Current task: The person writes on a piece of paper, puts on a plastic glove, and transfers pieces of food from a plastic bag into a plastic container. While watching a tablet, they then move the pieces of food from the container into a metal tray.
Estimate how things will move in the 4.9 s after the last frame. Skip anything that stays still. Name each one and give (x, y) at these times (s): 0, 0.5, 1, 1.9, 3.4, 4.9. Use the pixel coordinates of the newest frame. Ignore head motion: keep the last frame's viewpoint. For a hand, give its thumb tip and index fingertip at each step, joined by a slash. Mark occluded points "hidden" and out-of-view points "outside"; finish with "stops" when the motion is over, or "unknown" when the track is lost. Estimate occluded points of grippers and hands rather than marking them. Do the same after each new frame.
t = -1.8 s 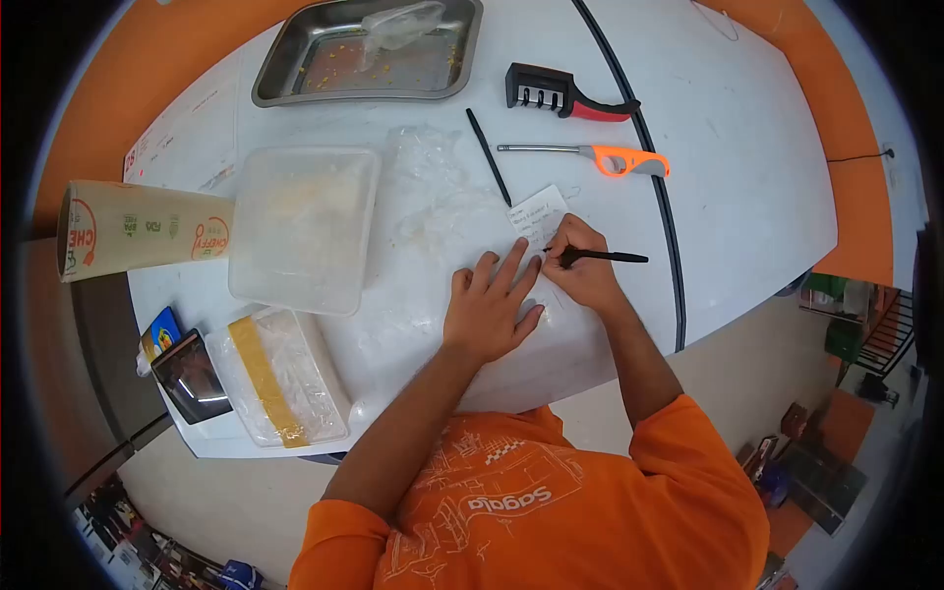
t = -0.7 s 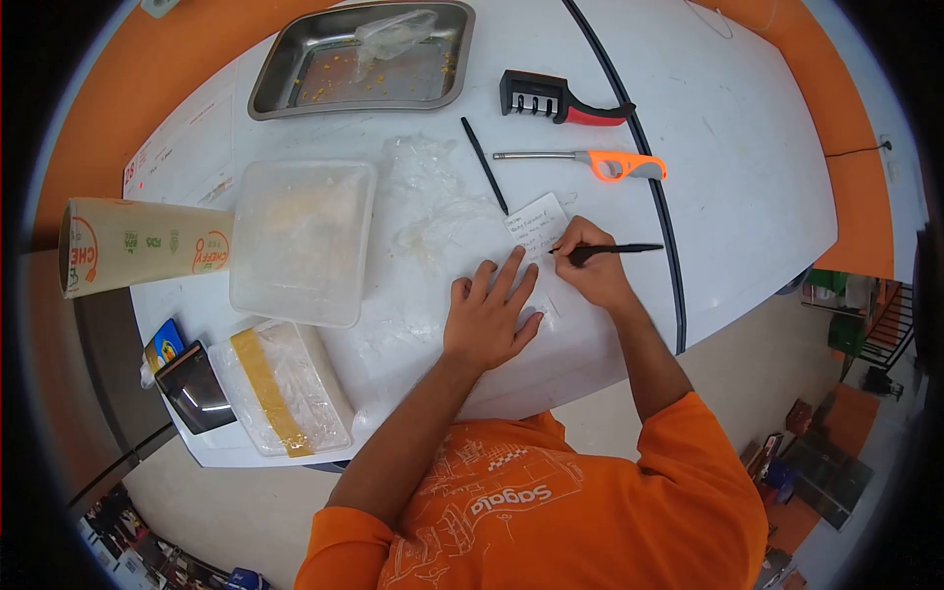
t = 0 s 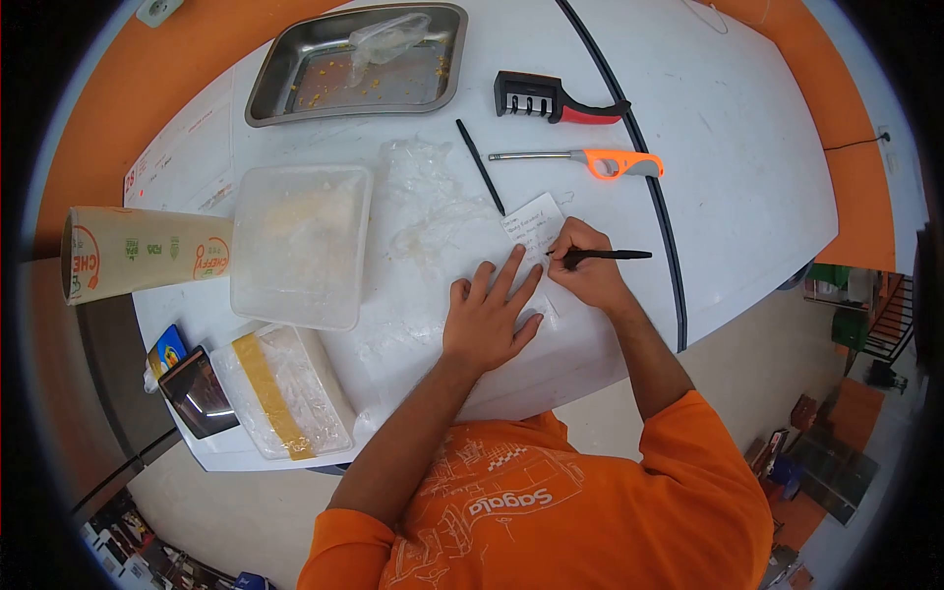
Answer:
black pen: (602, 254) (602, 254) (603, 252) (603, 253) (608, 251) (634, 239)
right hand: (552, 261)/(562, 256) (554, 258)/(563, 255) (554, 258)/(564, 254) (552, 259)/(563, 255) (558, 256)/(567, 253) (590, 238)/(600, 234)

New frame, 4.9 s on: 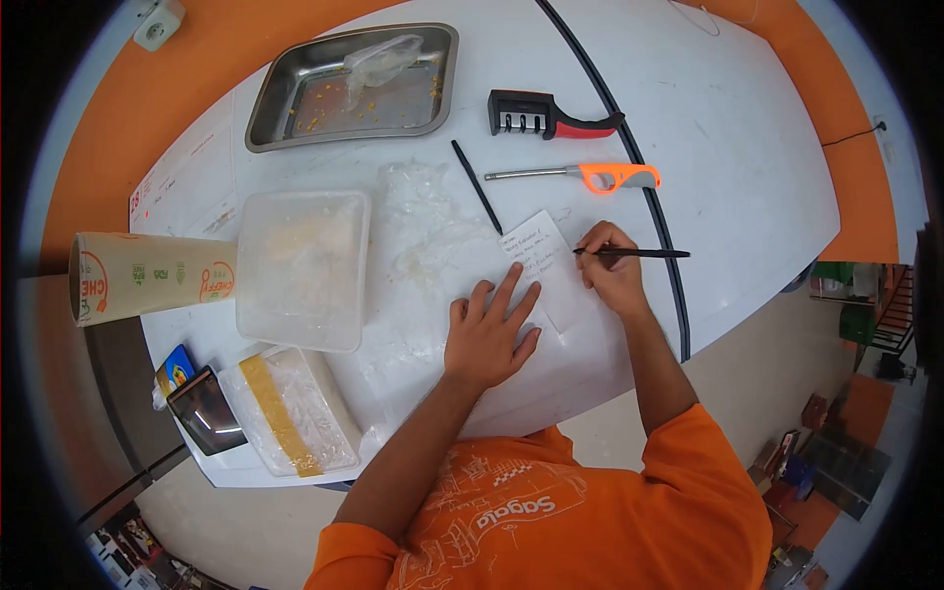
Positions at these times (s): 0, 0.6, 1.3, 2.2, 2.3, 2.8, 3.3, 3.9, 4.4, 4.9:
black pen: (631, 252) (616, 253) (597, 296) (593, 297) stops
left hand: (532, 332)/(534, 288) (527, 336)/(532, 293) (525, 354)/(524, 310) (530, 342)/(529, 304) stops
right hand: (587, 254)/(597, 249) (567, 261)/(570, 260) (544, 296)/(556, 287) (542, 299)/(553, 296) stops

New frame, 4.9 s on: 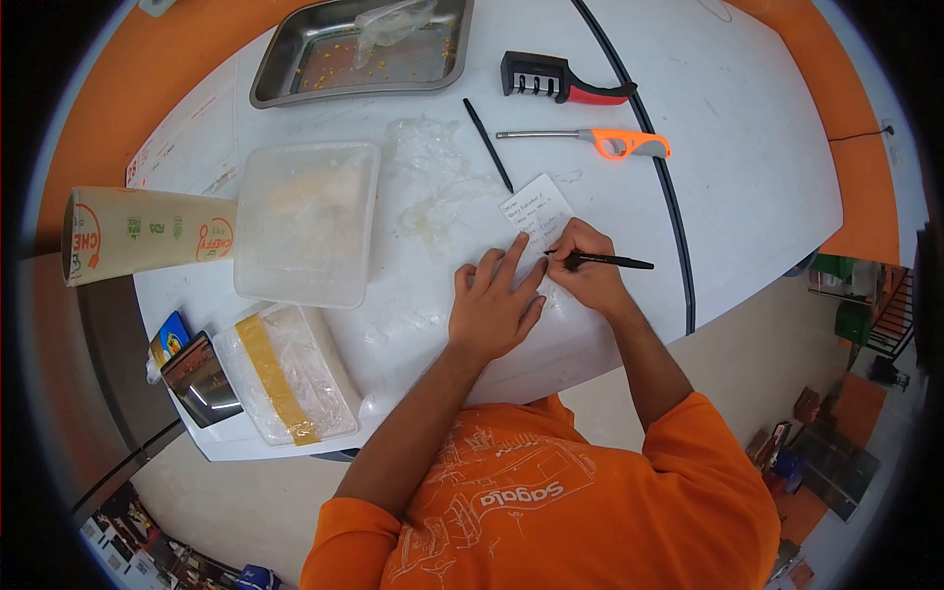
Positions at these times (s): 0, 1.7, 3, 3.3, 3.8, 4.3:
black pen: (600, 258) (612, 252) (613, 247) stops
right hand: (552, 259)/(563, 258) (564, 250)/(576, 248) (567, 250)/(575, 246) stops

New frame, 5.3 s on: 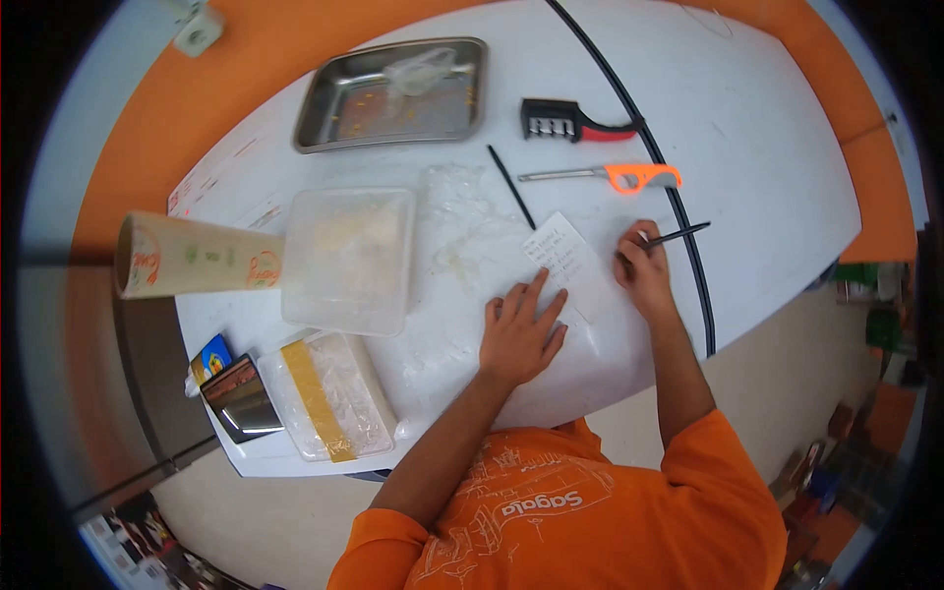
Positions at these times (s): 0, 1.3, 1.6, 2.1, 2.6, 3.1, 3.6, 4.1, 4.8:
black pen: (667, 237) (596, 246) stops
clear plastic glove: (417, 74) (401, 82) (413, 69) (421, 59) (391, 420) (278, 478) (316, 497) (310, 475) (313, 476)
right hand: (625, 238)/(630, 235) (406, 68)/(396, 39) (421, 62)/(411, 36) (429, 53)/(448, 40) (381, 443)/(386, 415) (289, 510)/(284, 502) (304, 491)/(293, 474) (319, 488)/(309, 472) (302, 484)/(303, 474)

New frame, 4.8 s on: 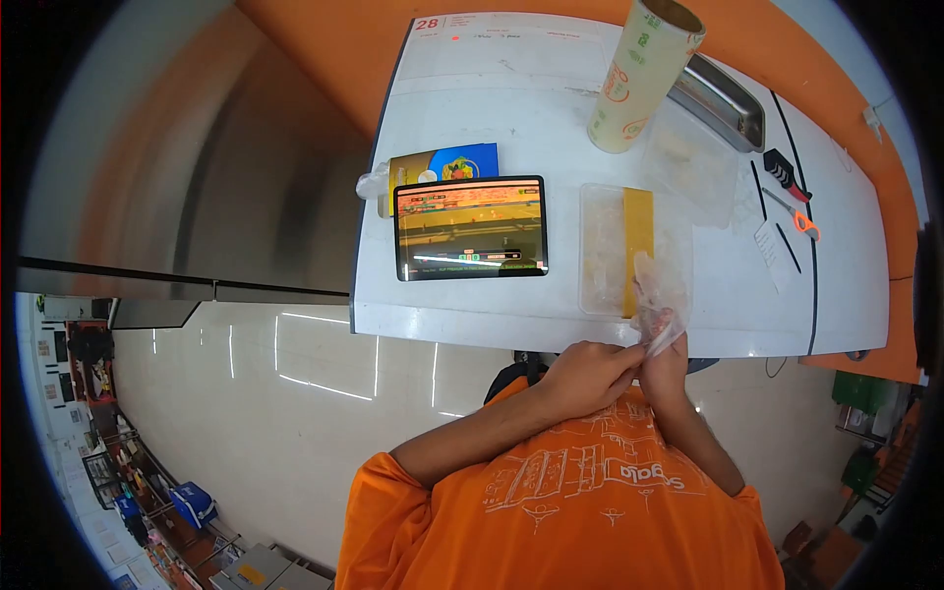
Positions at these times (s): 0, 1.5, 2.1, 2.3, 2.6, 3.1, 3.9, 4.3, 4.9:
clear plastic glove: (658, 307) (633, 306) (608, 316) (635, 312) (626, 301) (640, 297) (637, 288) (625, 299) (637, 298)
left hand: (631, 371)/(629, 365) (615, 347)/(615, 323) (559, 290)/(564, 272) (551, 283)/(532, 247) (592, 322)/(589, 296) (588, 325)/(581, 316) (636, 353)/(634, 337) (627, 367)/(630, 357) (630, 377)/(631, 371)
right hand: (658, 307)/(637, 306) (620, 334)/(619, 313) (623, 344)/(610, 311) (664, 311)/(620, 282) (655, 315)/(621, 281) (687, 290)/(645, 266) (652, 280)/(620, 270) (641, 286)/(620, 283) (643, 289)/(628, 263)

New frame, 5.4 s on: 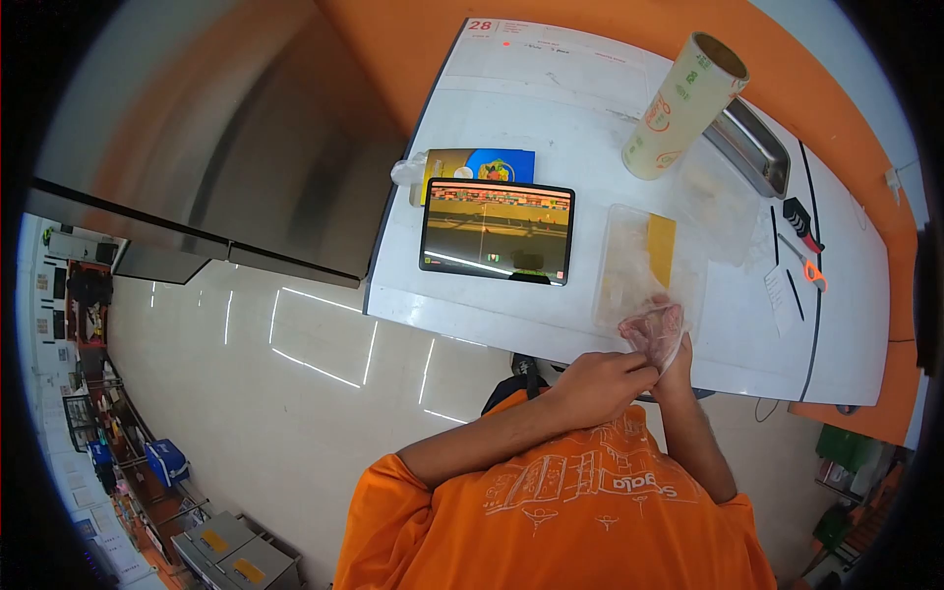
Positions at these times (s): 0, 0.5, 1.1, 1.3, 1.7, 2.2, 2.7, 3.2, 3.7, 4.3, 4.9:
clear plastic glove: (651, 323) (672, 313) (692, 317) (694, 317) (704, 317) (695, 309) (687, 307) (660, 312) (664, 321) (669, 317) (647, 299)
left hand: (632, 393)/(639, 382) (631, 391)/(637, 381) (638, 387)/(640, 379) (640, 387)/(639, 381) (643, 381)/(641, 376) (640, 379)/(638, 373) (641, 380)/(639, 374) (656, 390)/(652, 383) (607, 323)/(602, 300) (586, 326)/(588, 319) (646, 382)/(642, 355)
right hand: (674, 306)/(645, 292) (678, 308)/(670, 275) (668, 320)/(704, 294) (670, 316)/(698, 287) (704, 322)/(718, 281) (674, 311)/(702, 281) (692, 306)/(696, 269) (704, 293)/(670, 262) (715, 300)/(653, 260) (704, 309)/(669, 267) (654, 292)/(654, 256)

